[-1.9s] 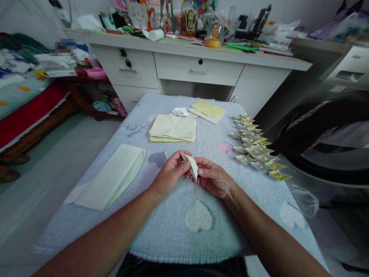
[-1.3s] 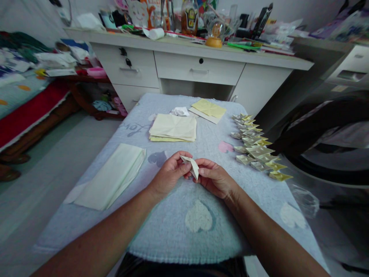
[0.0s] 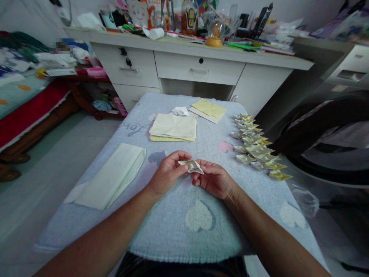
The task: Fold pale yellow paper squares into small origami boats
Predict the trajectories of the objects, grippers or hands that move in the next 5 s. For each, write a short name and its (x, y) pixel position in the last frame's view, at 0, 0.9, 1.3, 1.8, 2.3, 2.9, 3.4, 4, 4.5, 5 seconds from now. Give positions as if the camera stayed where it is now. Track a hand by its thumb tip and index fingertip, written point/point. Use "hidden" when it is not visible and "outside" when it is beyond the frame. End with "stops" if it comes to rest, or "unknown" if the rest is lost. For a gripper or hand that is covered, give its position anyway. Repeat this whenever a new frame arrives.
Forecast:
pale yellow origami boat: (191, 166) (188, 162) (215, 149) (235, 138) (237, 141) stops
left hand: (191, 165)/(191, 158) (189, 162)/(188, 159) (189, 162)/(188, 156) (190, 164)/(188, 158) (191, 166)/(189, 160) (179, 155)/(179, 154) (172, 150)/(173, 150) (174, 151)/(175, 150) (174, 151)/(176, 151) (177, 152)/(177, 149)
right hand: (201, 168)/(193, 167) (202, 166)/(194, 166) (229, 152)/(224, 154) (246, 139)/(242, 141) (248, 138)/(245, 141) (214, 144)/(211, 144) (191, 138)/(188, 132) (188, 135)/(188, 139) (190, 133)/(188, 137) (191, 140)/(191, 142)

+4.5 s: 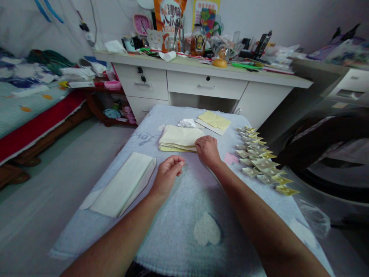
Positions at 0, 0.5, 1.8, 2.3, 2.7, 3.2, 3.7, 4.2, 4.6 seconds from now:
pale yellow paper sheet: (182, 136) (185, 139) (204, 177) (201, 201) (199, 200) (200, 200) (204, 182) (203, 180) (203, 174)
left hand: (183, 162)/(185, 162) (186, 163)/(185, 159) (193, 180)/(195, 182) (193, 186)/(189, 190) (194, 186)/(192, 187) (194, 186)/(193, 187) (192, 175)/(190, 172) (184, 176)/(193, 172) (191, 186)/(196, 183)
right hand: (197, 144)/(195, 148) (198, 151)/(198, 153) (212, 153)/(214, 152) (189, 158)/(193, 147) (196, 154)/(196, 148) (194, 148)/(196, 144) (230, 177)/(213, 161) (216, 187)/(208, 181) (217, 184)/(211, 181)

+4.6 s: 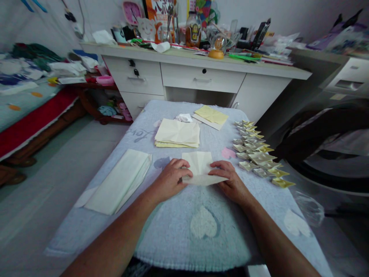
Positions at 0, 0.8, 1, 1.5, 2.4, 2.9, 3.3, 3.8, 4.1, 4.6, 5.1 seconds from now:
left hand: (188, 181)/(193, 178) (188, 173)/(181, 178) (186, 174)/(182, 174) (196, 182)/(204, 172) (201, 191)/(204, 172) (200, 191)/(203, 172) (199, 190)/(202, 172) (189, 176)/(191, 175) (186, 177)/(188, 174) (180, 177)/(187, 175) (176, 179)/(185, 173)
right hand: (214, 178)/(208, 176) (212, 172)/(215, 178) (212, 173)/(216, 179) (212, 172)/(216, 178) (211, 173)/(207, 171) (210, 175)/(206, 171) (207, 175)/(207, 170) (204, 175)/(207, 170) (191, 175)/(205, 167) (212, 176)/(213, 158) (217, 171)/(210, 154)

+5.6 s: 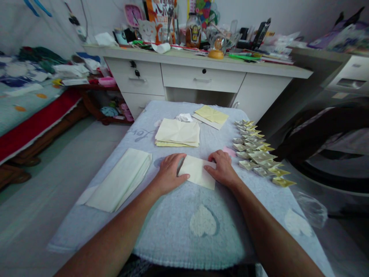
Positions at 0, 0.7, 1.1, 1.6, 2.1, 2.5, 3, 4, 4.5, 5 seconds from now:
pale yellow paper sheet: (198, 172) (201, 160) (200, 162) (197, 161) (196, 158) (197, 160) (199, 166) (198, 165) stops
left hand: (186, 175)/(186, 157) (196, 170)/(192, 156) (193, 168)/(191, 156) (188, 164)/(186, 155) (186, 166)/(187, 159) (186, 164)/(188, 162) (185, 162)/(188, 159) (189, 165)/(189, 162) (188, 166)/(189, 163) (183, 170)/(189, 169)
right hand: (206, 166)/(208, 162) (213, 156)/(218, 159) (212, 157)/(213, 154) (207, 163)/(204, 157) (206, 164)/(206, 155) (206, 163)/(206, 158) (208, 165)/(210, 150) (200, 175)/(203, 160) (199, 182)/(193, 178) (198, 189)/(197, 189)

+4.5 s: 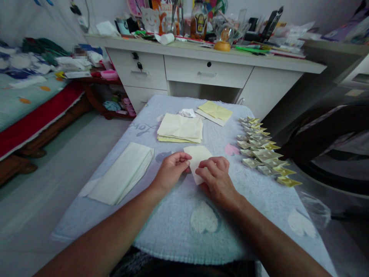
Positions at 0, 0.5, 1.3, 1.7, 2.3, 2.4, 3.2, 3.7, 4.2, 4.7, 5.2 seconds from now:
left hand: (190, 162)/(191, 159) (185, 166)/(191, 165) (188, 173)/(191, 172) (189, 171)/(190, 172) (189, 170)/(189, 172) (189, 170)/(189, 172) (188, 170)/(189, 171) (189, 169)/(189, 171) (188, 169)/(189, 170) (183, 165)/(189, 167) (185, 168)/(189, 168)
right hand: (201, 179)/(195, 174) (200, 186)/(198, 185) (201, 174)/(203, 179) (203, 172)/(207, 175) (205, 171)/(207, 175) (205, 170)/(207, 175) (205, 172)/(207, 171) (203, 171)/(196, 171) (198, 184)/(190, 174) (195, 189)/(191, 175) (195, 189)/(191, 174)

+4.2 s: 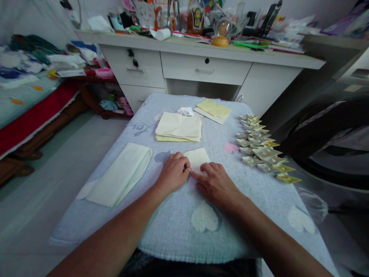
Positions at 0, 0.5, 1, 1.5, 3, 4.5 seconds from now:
pale yellow paper sheet: (197, 161) (197, 161) (197, 161) (197, 161) (197, 161) (199, 172)
left hand: (188, 168)/(189, 169) (183, 164)/(188, 166) (185, 167)/(189, 167) (189, 168)/(188, 168) (190, 169)/(188, 150) (195, 167)/(193, 154)
right hand: (198, 183)/(189, 174) (194, 188)/(190, 174) (195, 188)/(191, 174) (194, 188)/(190, 173) (202, 170)/(205, 150) (210, 159)/(210, 152)

